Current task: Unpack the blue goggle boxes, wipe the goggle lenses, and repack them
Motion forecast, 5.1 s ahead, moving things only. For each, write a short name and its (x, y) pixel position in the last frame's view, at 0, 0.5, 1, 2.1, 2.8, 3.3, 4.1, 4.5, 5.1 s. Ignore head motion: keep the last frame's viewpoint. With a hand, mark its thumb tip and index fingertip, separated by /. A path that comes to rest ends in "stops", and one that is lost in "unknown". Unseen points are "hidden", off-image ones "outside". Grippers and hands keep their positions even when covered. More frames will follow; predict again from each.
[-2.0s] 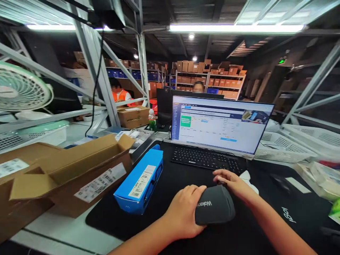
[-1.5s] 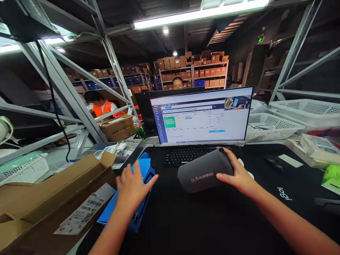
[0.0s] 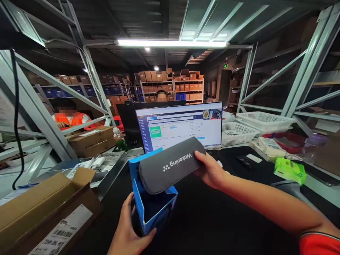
dark gray goggle case: (171, 164) (178, 164) (149, 181) (163, 184) hidden hidden hidden hidden hidden
blue goggle box: (154, 200) (152, 198) (167, 206) (159, 195) (148, 208) (148, 207) (173, 202) (197, 201) (159, 179)
gray barcode scanner: (292, 190) (292, 190) (292, 190) (292, 190) (292, 190) (292, 190) (292, 190) (292, 190) (299, 196)
left hand: (152, 222)/(133, 192) (154, 215)/(129, 183) (168, 203)/(161, 186) (168, 203)/(146, 180) (148, 209)/(141, 192) (151, 209)/(125, 189) (172, 224)/(156, 198) unknown
right hand: (193, 151)/(188, 146) (199, 142)/(193, 138) (182, 152)/(171, 156) (161, 196)/(166, 181) (162, 181)/(159, 170) (152, 194)/(143, 193) (180, 182)/(184, 167) (194, 173)/(196, 161) (293, 199)/(297, 199)

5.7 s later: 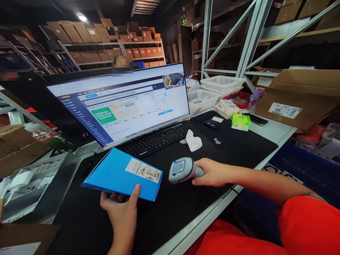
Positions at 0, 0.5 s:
right hand: (194, 183)/(191, 178) (193, 177)/(189, 172)

